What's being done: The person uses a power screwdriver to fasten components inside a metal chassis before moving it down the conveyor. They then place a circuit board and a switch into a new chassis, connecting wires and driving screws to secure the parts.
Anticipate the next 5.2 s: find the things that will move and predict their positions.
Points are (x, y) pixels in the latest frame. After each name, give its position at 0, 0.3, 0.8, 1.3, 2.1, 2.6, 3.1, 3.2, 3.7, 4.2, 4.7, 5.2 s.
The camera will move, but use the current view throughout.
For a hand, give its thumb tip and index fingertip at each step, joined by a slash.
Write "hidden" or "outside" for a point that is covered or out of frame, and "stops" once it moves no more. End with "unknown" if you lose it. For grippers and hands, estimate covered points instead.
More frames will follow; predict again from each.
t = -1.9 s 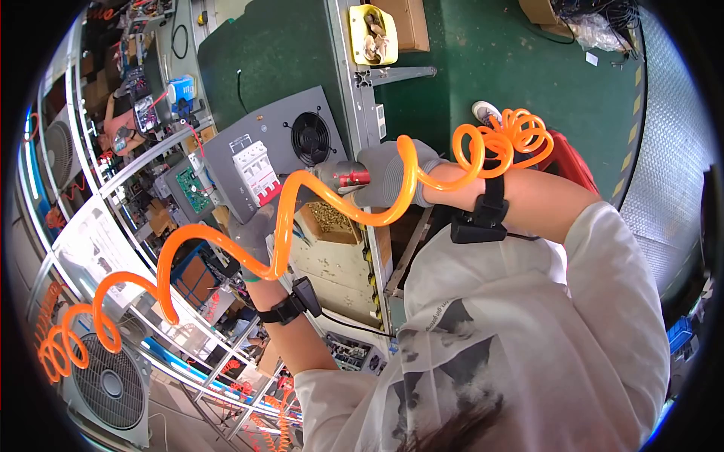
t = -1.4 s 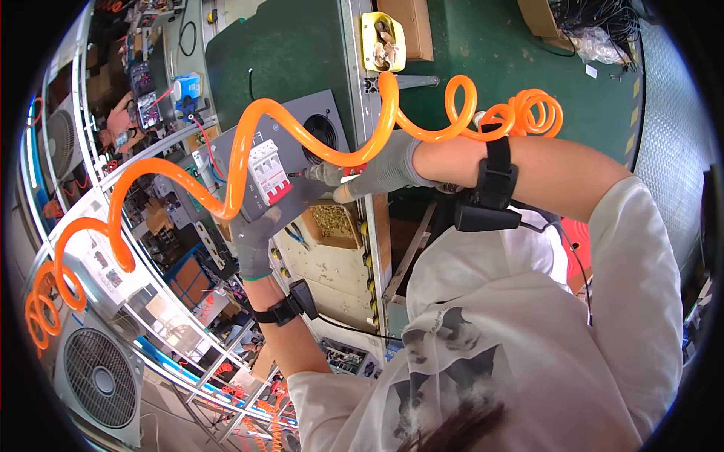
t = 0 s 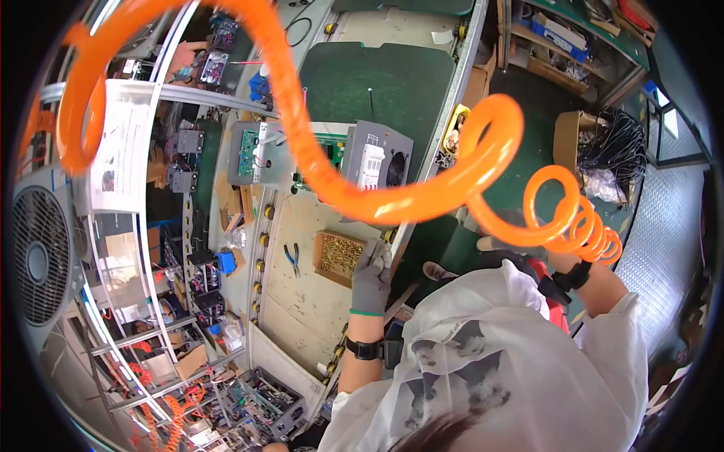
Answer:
red and grey power screwdriver: hidden (463, 241) (449, 258) (444, 259) (422, 205) (418, 201) (415, 201) (414, 201) (427, 200) (497, 185) (455, 160) hidden
metal chassis with wired green circuit board: (328, 156) (328, 156) (328, 156) (328, 156) (319, 156) (320, 156) (320, 157) (320, 157) (318, 158) (318, 158) (312, 159) (338, 151)
left hand: (383, 261)/(372, 239) (381, 237)/(374, 221) (374, 241)/(369, 225) (372, 244)/(369, 227) (362, 186)/(344, 181) (361, 185)/(342, 189) (367, 186)/(343, 190) (370, 188)/(344, 190) (361, 186)/(344, 190) (362, 181)/(345, 191) (362, 184)/(345, 190) (359, 188)/(346, 191)
right hand: (501, 259)/(500, 239) (474, 273)/(479, 248) (459, 292)/(467, 261) (454, 289)/(464, 262) (423, 240)/(436, 212) (417, 226)/(444, 215) (416, 231)/(440, 212) (414, 228)/(440, 213) (434, 236)/(448, 201) (512, 203)/(515, 186) (456, 170)/(464, 160) (436, 161)/(440, 152)

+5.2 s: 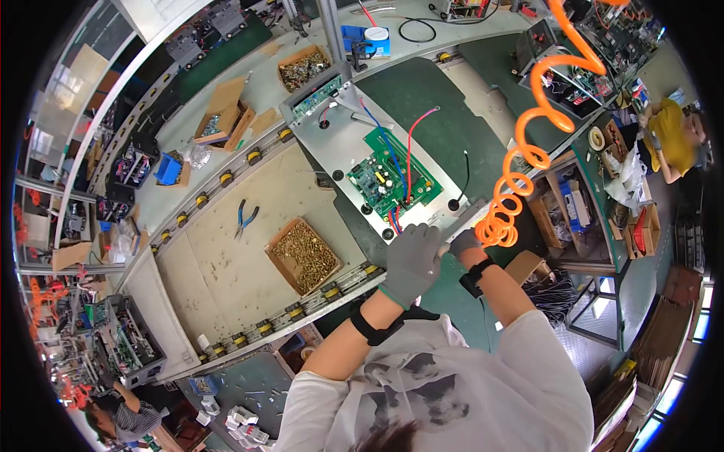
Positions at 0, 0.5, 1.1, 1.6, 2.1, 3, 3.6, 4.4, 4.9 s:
metal chassis with wired green circuit board: (379, 164) (369, 165) (369, 167) (361, 166) (368, 161) (354, 158) (357, 160) (361, 165) (355, 167)
left hand: (446, 247)/(433, 241) (440, 252)/(432, 239) (419, 268)/(408, 259) (416, 270)/(408, 259) (419, 269)/(406, 261) (398, 215)/(397, 208) (390, 217)/(390, 207) (377, 209)/(385, 203) (365, 247)/(372, 235)
right hand: (447, 235)/(452, 230) (481, 191)/(460, 189) (462, 211)/(452, 200) (444, 210)/(441, 203) (439, 212)/(442, 208) (417, 216)/(412, 203) (419, 208)/(419, 207) (427, 212)/(425, 209) (373, 169)/(382, 179)

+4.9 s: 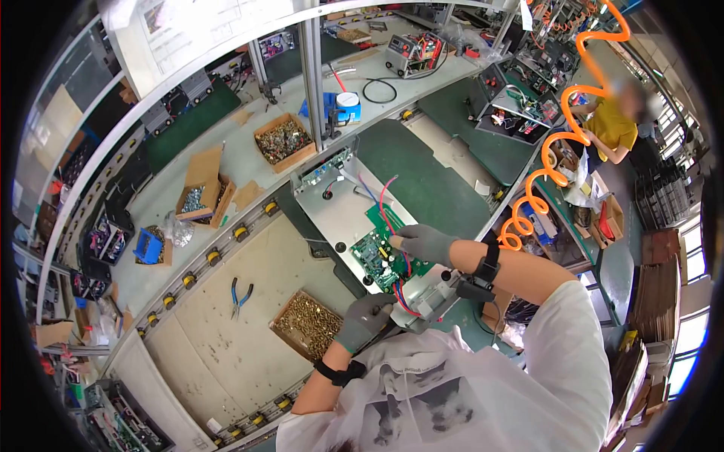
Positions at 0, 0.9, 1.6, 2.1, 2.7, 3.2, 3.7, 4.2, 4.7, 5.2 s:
metal chassis with wired green circuit board: (371, 237) (386, 245) (368, 243) (365, 243) (366, 244) (366, 244) (365, 244) (365, 243) (365, 244) (360, 245)
left hand: (389, 307)/(392, 296) (374, 324)/(398, 331) (385, 314)/(382, 306) (393, 312)/(390, 291) (382, 310)/(391, 303) (381, 308)/(386, 298) (384, 309)/(390, 300) (387, 311)/(393, 300) (388, 308)/(395, 302) (389, 301)/(393, 297)
right hand: (388, 237)/(391, 243) (402, 313)/(396, 302) (449, 269)/(443, 265) (432, 288)/(425, 283) (419, 294)/(421, 292) (412, 297)/(417, 292) (415, 294)/(416, 286) (401, 291)/(410, 289) (405, 298)/(410, 294) (418, 303)/(423, 296)

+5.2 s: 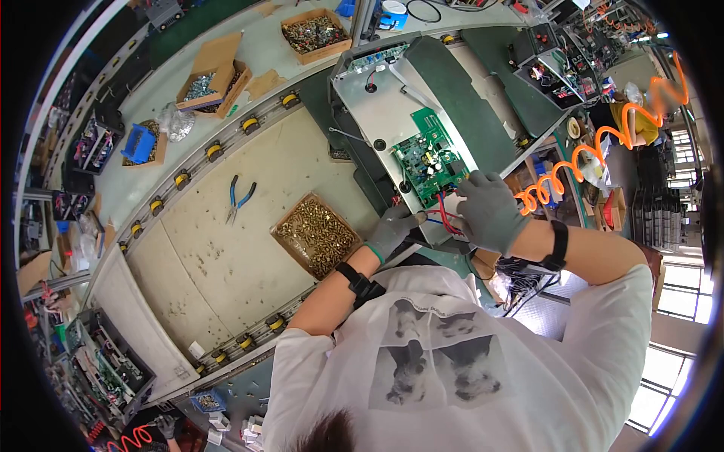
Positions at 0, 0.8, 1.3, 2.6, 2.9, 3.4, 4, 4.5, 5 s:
left hand: (425, 215)/(427, 212) (409, 220)/(418, 217) (407, 231)/(419, 218) (410, 221)/(414, 215) (383, 222)/(388, 216) (357, 234)/(355, 211) (350, 230)/(347, 218) (396, 213)/(394, 206) (402, 200)/(398, 193)
right hand: (465, 222)/(470, 215) (465, 219)/(467, 216) (463, 226)/(462, 217) (459, 219)/(459, 215) (469, 215)/(458, 206) (392, 377)/(360, 353) (386, 380)/(357, 355) (397, 140)/(396, 131) (395, 139)/(396, 133)

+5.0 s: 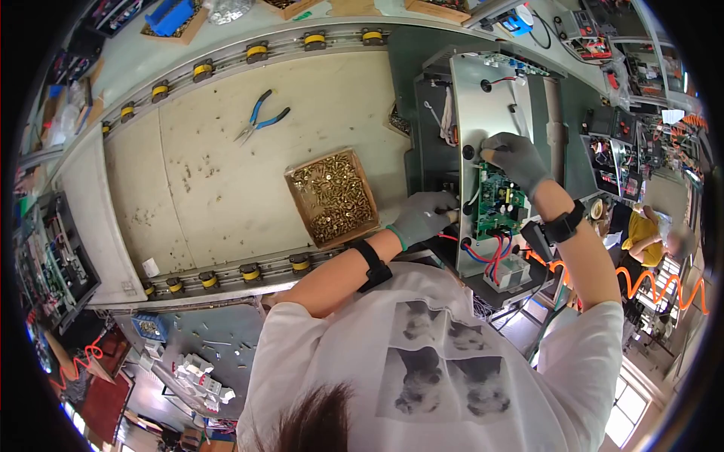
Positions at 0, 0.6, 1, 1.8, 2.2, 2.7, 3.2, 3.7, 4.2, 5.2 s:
metal chassis with wired green circuit board: (492, 175) (492, 175) (491, 173) (498, 171) (497, 174) (502, 178) (496, 177) (495, 177) (503, 172) (545, 182)
left hand: (456, 217)/(453, 206) (432, 202)/(423, 195) (448, 202)/(445, 188) (445, 201)/(450, 187) (450, 200)/(452, 184) (460, 204)/(458, 188) (452, 205)/(452, 191) (452, 205)/(452, 192) (498, 174)/(507, 160) (496, 173)/(510, 167)
right hand: (484, 155)/(484, 146) (489, 158)/(484, 156) (508, 151)/(500, 144) (526, 158)/(519, 150) (509, 158)/(496, 153) (497, 156)/(494, 151) (511, 159)/(508, 153) (512, 164)/(507, 158) (515, 165)/(512, 141) (554, 256)/(558, 249)

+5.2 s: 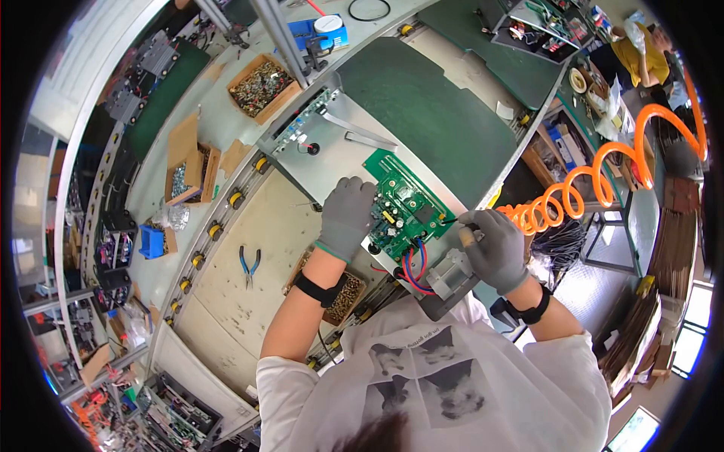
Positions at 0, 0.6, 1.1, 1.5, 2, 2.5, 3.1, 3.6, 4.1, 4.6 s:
metal chassis with wired green circuit board: (377, 192) (387, 188) (389, 191) (390, 194) (390, 193) (389, 196) (370, 218) (376, 203) (383, 200) (391, 195)
left hand: (366, 207)/(368, 194) (366, 204)/(372, 193) (367, 204)/(372, 194) (367, 202)/(374, 188) (371, 196)/(373, 186) (371, 191)/(369, 192) (345, 254)/(342, 247) (403, 275)/(398, 263) (389, 262)/(384, 259) (389, 254)/(390, 249)
right hand: (469, 233)/(469, 221) (468, 233)/(470, 228) (469, 234)/(471, 231) (468, 234)/(470, 230) (469, 234)/(469, 230) (467, 232)/(470, 230) (463, 233)/(463, 229) (463, 227)/(465, 224) (477, 203)/(478, 190) (475, 204)/(477, 197)

